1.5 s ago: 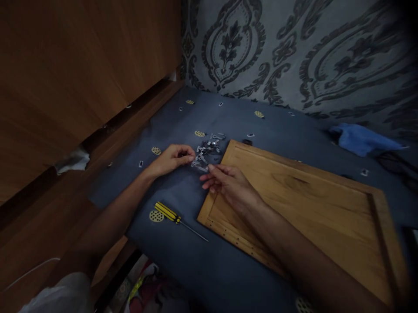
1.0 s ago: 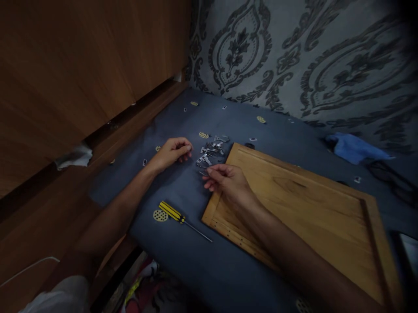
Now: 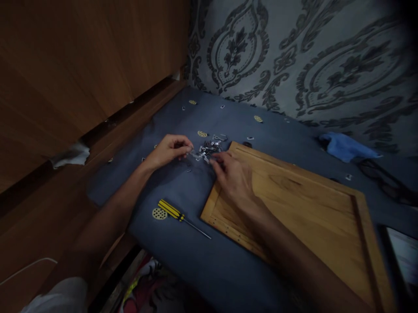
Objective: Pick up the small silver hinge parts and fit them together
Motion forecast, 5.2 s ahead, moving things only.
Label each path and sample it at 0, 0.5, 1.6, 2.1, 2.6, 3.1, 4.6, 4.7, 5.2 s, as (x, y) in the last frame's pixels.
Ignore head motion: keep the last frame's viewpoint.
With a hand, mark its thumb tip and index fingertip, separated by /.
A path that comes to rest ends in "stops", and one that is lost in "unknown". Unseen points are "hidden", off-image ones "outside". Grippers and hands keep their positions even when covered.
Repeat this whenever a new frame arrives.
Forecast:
small silver T-shaped hinge part: (195, 156) (194, 162) (195, 166) (195, 165) (195, 163) (196, 163) (219, 182) (226, 188) (251, 217)
small silver T-shaped hinge part: (206, 157) (205, 158) (203, 157) (203, 157) (203, 159) (202, 159) (236, 178) (246, 185) (285, 230)
left hand: (196, 150)/(191, 152) (193, 157)/(192, 159) (189, 157)/(195, 157) (193, 161)/(191, 163) (191, 158)/(192, 160) (190, 166)/(190, 161) (228, 182)/(220, 174) (239, 190)/(228, 179) (287, 227)/(259, 203)
right hand: (208, 160)/(206, 161) (210, 163)/(207, 162) (209, 164)/(205, 163) (209, 164)/(205, 163) (209, 164)/(206, 164) (209, 165)/(205, 165) (231, 194)/(231, 193) (236, 202)/(238, 201) (276, 259)/(267, 243)

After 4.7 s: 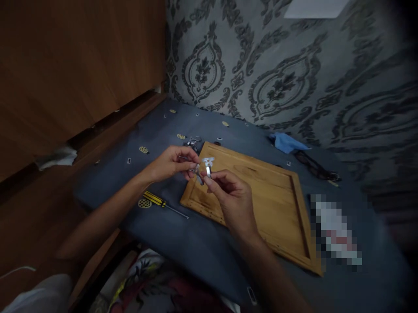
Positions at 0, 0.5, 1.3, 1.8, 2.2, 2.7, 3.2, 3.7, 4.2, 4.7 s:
small silver T-shaped hinge part: (198, 173) (217, 191) (234, 208) (211, 193) (202, 191) (220, 194) (247, 210) (251, 217) (280, 229) (272, 220)
small silver T-shaped hinge part: (208, 166) (237, 194) (263, 223) (237, 209) (219, 200) (234, 204) (280, 227) (293, 230) (328, 249) (308, 233)
left hand: (203, 169)/(198, 165) (228, 185)/(215, 176) (256, 222)/(233, 214) (217, 198)/(206, 202) (213, 197)/(198, 198) (232, 204)/(217, 200) (259, 222)/(241, 214) (272, 234)/(242, 221) (302, 246)/(272, 236) (299, 236)/(262, 225)
right hand: (201, 178)/(204, 179) (222, 205)/(221, 202) (237, 229)/(234, 223) (219, 217)/(219, 216) (208, 210)/(209, 210) (220, 213)/(220, 216) (252, 230)/(249, 233) (260, 230)/(258, 233) (279, 244)/(281, 250) (269, 232)/(270, 239)

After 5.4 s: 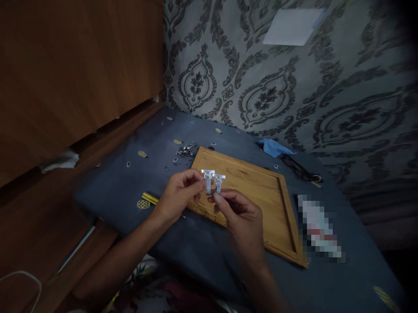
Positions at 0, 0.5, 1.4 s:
small silver T-shaped hinge part: (208, 180) (154, 175) (181, 202)
small silver T-shaped hinge part: (219, 182) (184, 167) (175, 168)
left hand: (220, 181)/(203, 186) (160, 172)/(157, 167) (186, 197)/(180, 195)
right hand: (211, 194)/(212, 197) (182, 173)/(187, 180) (179, 224)/(177, 224)

